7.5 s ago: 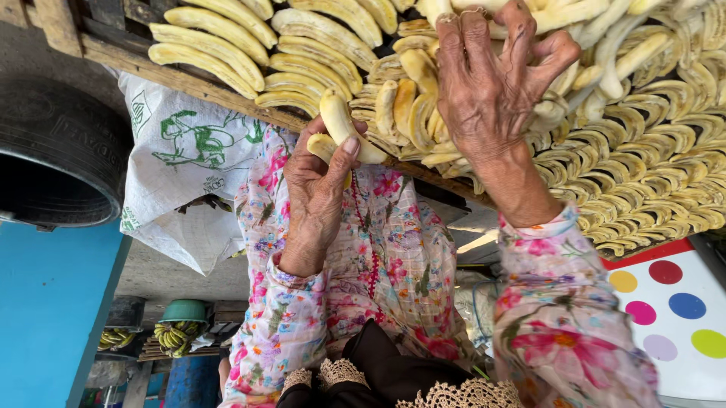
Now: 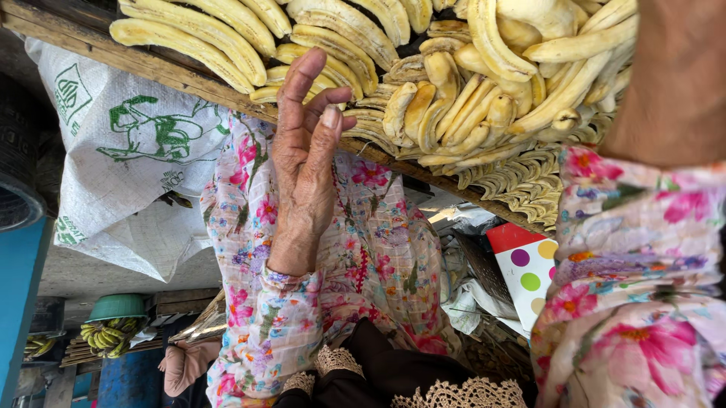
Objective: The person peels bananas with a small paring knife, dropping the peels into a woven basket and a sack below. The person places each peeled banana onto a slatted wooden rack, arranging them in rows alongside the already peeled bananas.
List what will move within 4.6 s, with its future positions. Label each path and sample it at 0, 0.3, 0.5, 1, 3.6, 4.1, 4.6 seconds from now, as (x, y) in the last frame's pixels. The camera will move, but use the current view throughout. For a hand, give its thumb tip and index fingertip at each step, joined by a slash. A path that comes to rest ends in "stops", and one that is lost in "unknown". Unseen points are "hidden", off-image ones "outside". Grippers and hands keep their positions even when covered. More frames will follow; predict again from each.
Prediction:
peeled banana piece: (538, 14) (528, 4) (518, 5) (447, 154) hidden hidden hidden
left hand: (333, 114)/(311, 67) (348, 116)/(334, 68) (375, 122)/(371, 81) (443, 128)/(444, 73) (420, 134)/outside (344, 85)/outside (361, 66)/outside

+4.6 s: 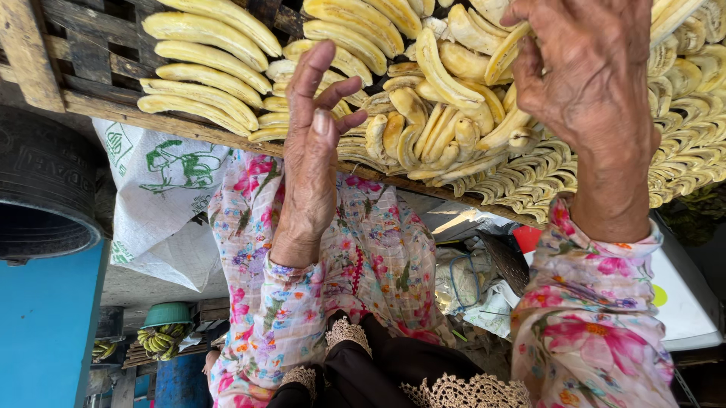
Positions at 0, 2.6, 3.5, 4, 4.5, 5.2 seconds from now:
left hand: (322, 119)/(321, 59) (332, 101)/(334, 72) (299, 114)/(301, 93) (284, 110)/(289, 87) (292, 108)/(293, 88) (306, 116)/(307, 94)

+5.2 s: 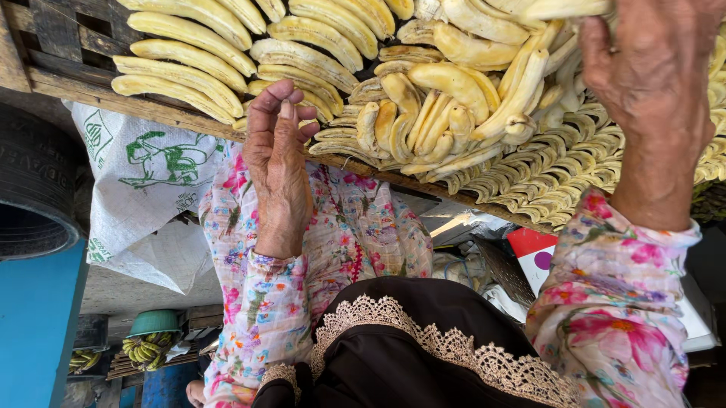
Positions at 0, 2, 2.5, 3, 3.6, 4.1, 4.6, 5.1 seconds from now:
peeled banana slice: (565, 8) (227, 48) hidden hidden hidden hidden hidden hidden
thick peeled banana piece: hidden hidden hidden hidden (472, 23) (474, 33) (350, 51) outside
long split banana slices: hidden hidden hidden hidden hidden hidden (314, 71) (271, 54)
left hand: (289, 106)/(291, 85) (228, 83)/(222, 38) (234, 86)/(213, 49) (233, 95)/(223, 60) (319, 105)/(321, 71) (361, 113)/(358, 69) (338, 96)/(330, 56) (239, 66)/(237, 27)
right hand: (594, 50)/(601, 13) (255, 49)/(233, 16) unknown

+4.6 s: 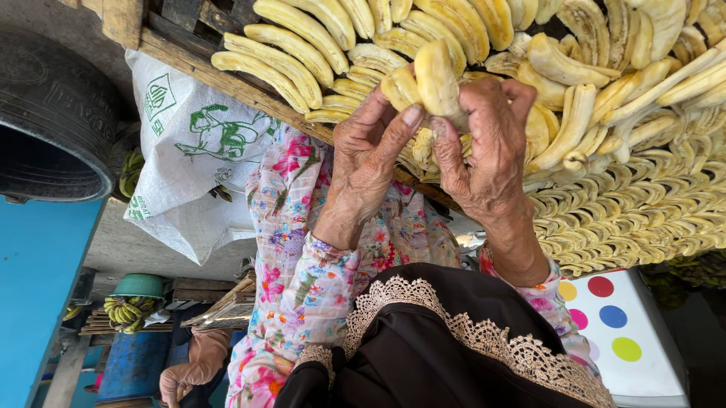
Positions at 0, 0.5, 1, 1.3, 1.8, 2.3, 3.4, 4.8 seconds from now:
thick peeled banana piece: (437, 77) outside hidden hidden hidden hidden hidden hidden
long split banana slices: (402, 88) (365, 67) (355, 66) (356, 69) (356, 80) (354, 80) (344, 86) (365, 114)
left hand: (415, 114)/(414, 77) (337, 72)/(339, 36) (322, 68)/(325, 32) (324, 68)/(327, 32) (324, 72)/(332, 40) (322, 73)/(320, 35) (318, 76)/(320, 43) (346, 103)/(350, 74)
right hand: (433, 116)/(454, 90) outside outside outside outside outside (442, 88)/(433, 76) unknown

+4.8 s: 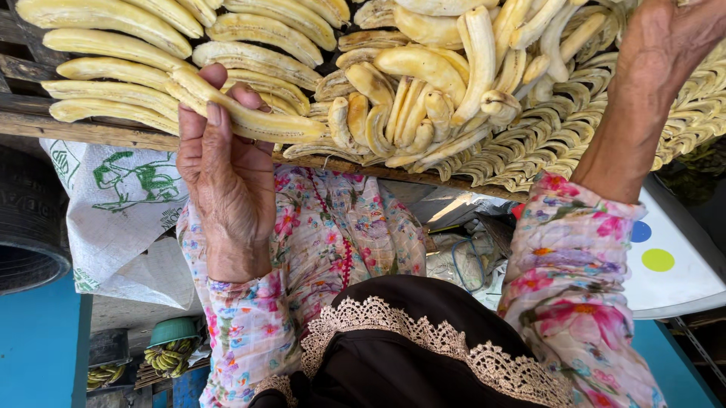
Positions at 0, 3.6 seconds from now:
left hand: (213, 113)/(209, 77) (251, 109)/(217, 58)

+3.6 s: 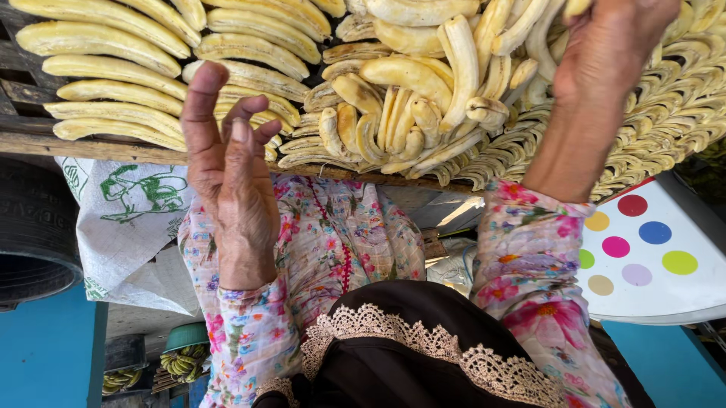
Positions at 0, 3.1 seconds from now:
left hand: (242, 127)/(210, 80) (166, 124)/(137, 72)

